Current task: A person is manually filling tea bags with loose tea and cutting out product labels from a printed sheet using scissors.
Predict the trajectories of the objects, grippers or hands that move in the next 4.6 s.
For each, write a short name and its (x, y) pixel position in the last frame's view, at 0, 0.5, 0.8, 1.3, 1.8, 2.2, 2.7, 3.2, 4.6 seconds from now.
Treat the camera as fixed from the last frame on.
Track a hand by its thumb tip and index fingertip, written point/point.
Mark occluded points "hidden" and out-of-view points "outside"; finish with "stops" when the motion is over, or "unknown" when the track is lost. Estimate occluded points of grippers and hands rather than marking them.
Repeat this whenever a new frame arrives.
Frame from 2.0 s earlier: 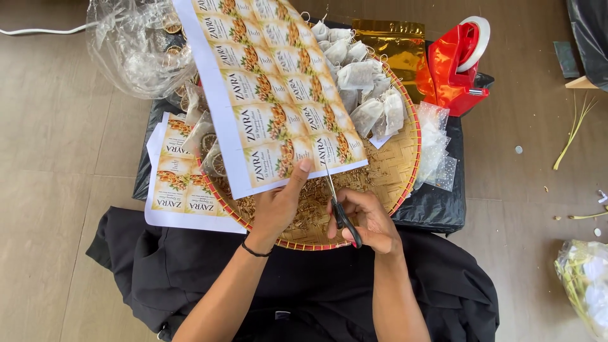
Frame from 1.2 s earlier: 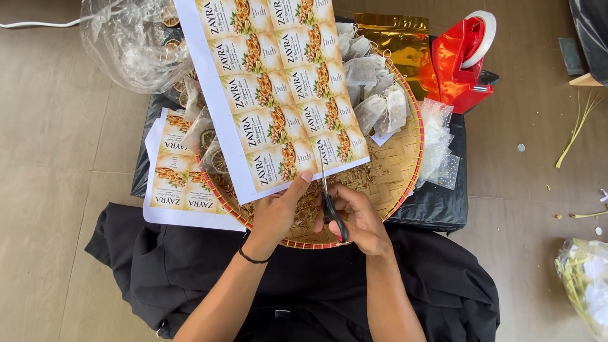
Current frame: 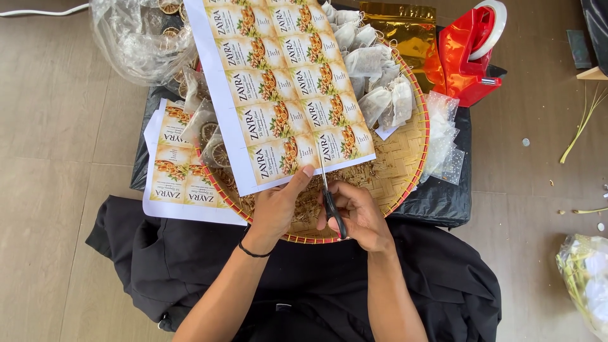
printed ZAYRA label sheet: (279, 78) (279, 80) (278, 81) (283, 76) (222, 104) (217, 128) (216, 124) (215, 116) (223, 100)
left hand: (307, 172)/(307, 163) (307, 172)/(309, 165) (322, 164)/(313, 166) (314, 171)/(303, 152) (314, 175)/(299, 151) (313, 175)/(300, 152) (312, 174)/(301, 153) (312, 173)/(303, 158) (311, 172)/(304, 165)

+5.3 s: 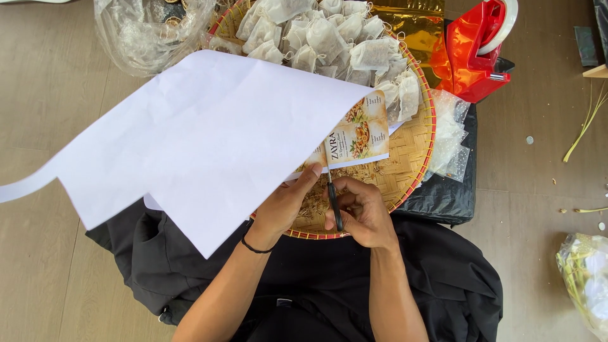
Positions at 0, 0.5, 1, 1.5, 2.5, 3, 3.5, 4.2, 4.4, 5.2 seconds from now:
printed ZAYRA label sheet: (228, 133) (242, 138) (257, 140) (246, 140) (265, 74) (286, 72) (303, 67) (327, 70) (338, 61) (412, 87)
black-handled scissors: (333, 194) (333, 193) (336, 195) (335, 191) (337, 193) (361, 220) (473, 176) (365, 145) (372, 157) (405, 188)
left hand: (321, 162)/(319, 175) (316, 168)/(312, 149) (316, 163)/(316, 144) (321, 172)/(324, 151) (325, 174)/(315, 154) (318, 163)/(314, 161) (296, 180)/(300, 151) (268, 97)/(271, 83) (266, 82)/(286, 64) (284, 76)/(302, 73)
right hand: (326, 215)/(325, 201) (327, 213)/(325, 200) (329, 207)/(325, 199) (328, 207)/(325, 199) (334, 211)/(327, 200) (367, 251)/(358, 228) (430, 203)/(451, 167) (339, 163)/(356, 135) (339, 175)/(362, 144) (355, 186)/(386, 160)

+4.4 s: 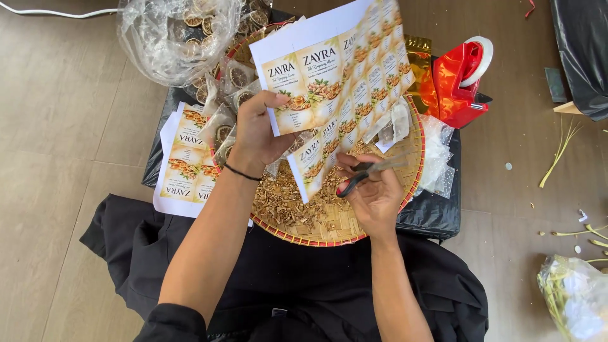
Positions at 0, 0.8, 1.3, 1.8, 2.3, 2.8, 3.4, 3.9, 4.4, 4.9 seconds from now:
printed ZAYRA label sheet: (342, 85) (403, 110) (416, 123) (405, 101) (391, 102) (385, 97) (382, 88) (387, 89) (387, 95) (389, 95)
black-handled scissors: (369, 169) (398, 196) (399, 172) (401, 174) (404, 172) (336, 191) (340, 192) (335, 180) stops
left hand: (279, 99)/(297, 86) (292, 96)/(306, 94) (301, 93)/(298, 83) (296, 89)/(275, 47) (315, 121)/(319, 74) (308, 120)/(314, 66) (310, 114)/(305, 59) (318, 117)/(310, 61) stops
right hand: (339, 185)/(360, 157) (354, 194)/(381, 172) (391, 177)/(383, 161) (392, 181)/(384, 160) (388, 177)/(388, 157) (341, 218)/(329, 201) (348, 216)/(332, 204) (338, 205)/(325, 189) stops

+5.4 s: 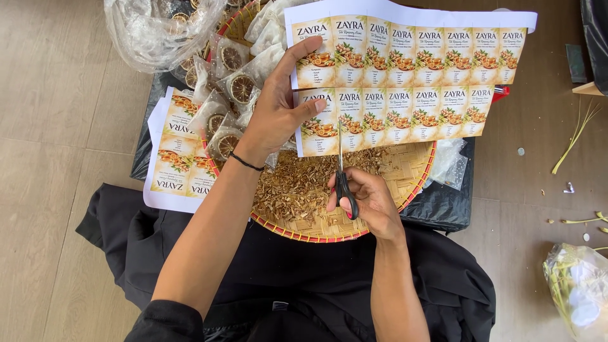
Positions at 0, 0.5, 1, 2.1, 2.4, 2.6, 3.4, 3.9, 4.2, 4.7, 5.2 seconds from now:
printed ZAYRA label sheet: (404, 81) (407, 80) (407, 81) (414, 79) (409, 81) (414, 79) (432, 92) (408, 97) (417, 98) (426, 97) (411, 85)

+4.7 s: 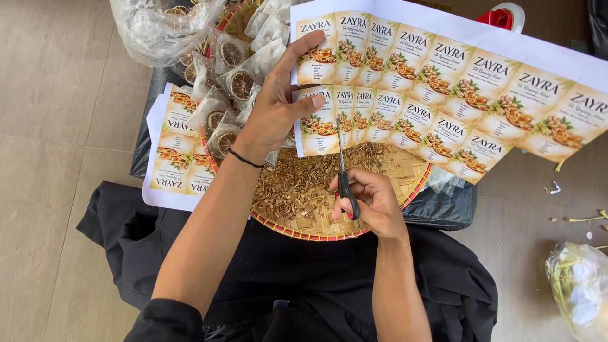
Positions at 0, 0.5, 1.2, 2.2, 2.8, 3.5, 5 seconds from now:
printed ZAYRA label sheet: (432, 93) (417, 81) (437, 89) (440, 95) (441, 95) (429, 109) (436, 103)
left hand: (326, 107)/(321, 38) (328, 113)/(324, 39) (328, 120)/(327, 44) (328, 125)/(334, 50) (329, 124)/(332, 50) (330, 125)/(332, 48) (328, 130)/(338, 56)

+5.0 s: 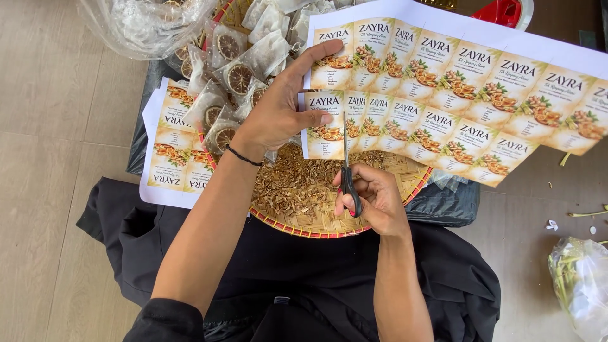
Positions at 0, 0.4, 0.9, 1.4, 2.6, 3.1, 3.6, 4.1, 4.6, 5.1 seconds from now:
printed ZAYRA label sheet: (442, 97) (433, 92) (425, 85) (425, 87) (419, 94) (418, 95) (421, 95) stops

